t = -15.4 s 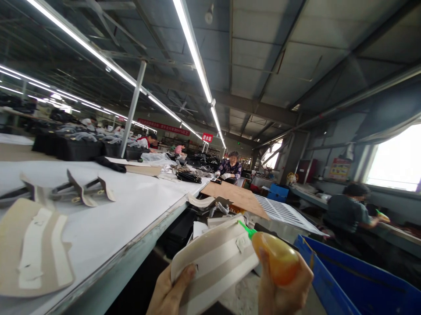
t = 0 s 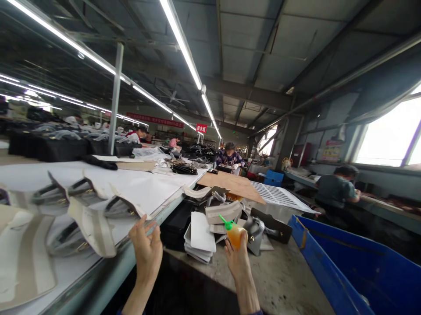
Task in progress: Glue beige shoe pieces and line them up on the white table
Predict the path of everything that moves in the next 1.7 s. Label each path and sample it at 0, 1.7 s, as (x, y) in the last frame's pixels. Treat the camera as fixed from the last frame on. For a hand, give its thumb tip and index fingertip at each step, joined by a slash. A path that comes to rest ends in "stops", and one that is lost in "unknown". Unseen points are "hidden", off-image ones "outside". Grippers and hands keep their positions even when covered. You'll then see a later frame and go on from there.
left hand: (157, 224)/(147, 214) (205, 253)/(202, 227)

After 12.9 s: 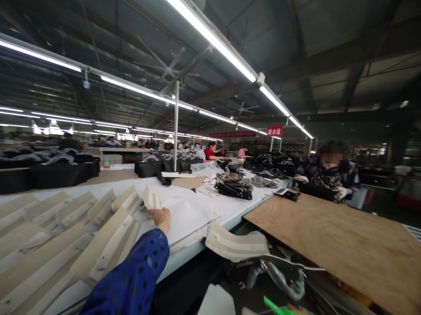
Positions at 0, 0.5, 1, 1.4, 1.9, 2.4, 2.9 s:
beige striped shoe piece: (236, 244) (235, 251) (235, 266) (225, 261) (229, 296) outside outside
left hand: (177, 204)/(172, 202) (220, 236)/(217, 229) (220, 258)/(223, 259) (208, 256)/(216, 257) (202, 296)/(204, 289) (208, 312)/(213, 303) outside/(214, 308)

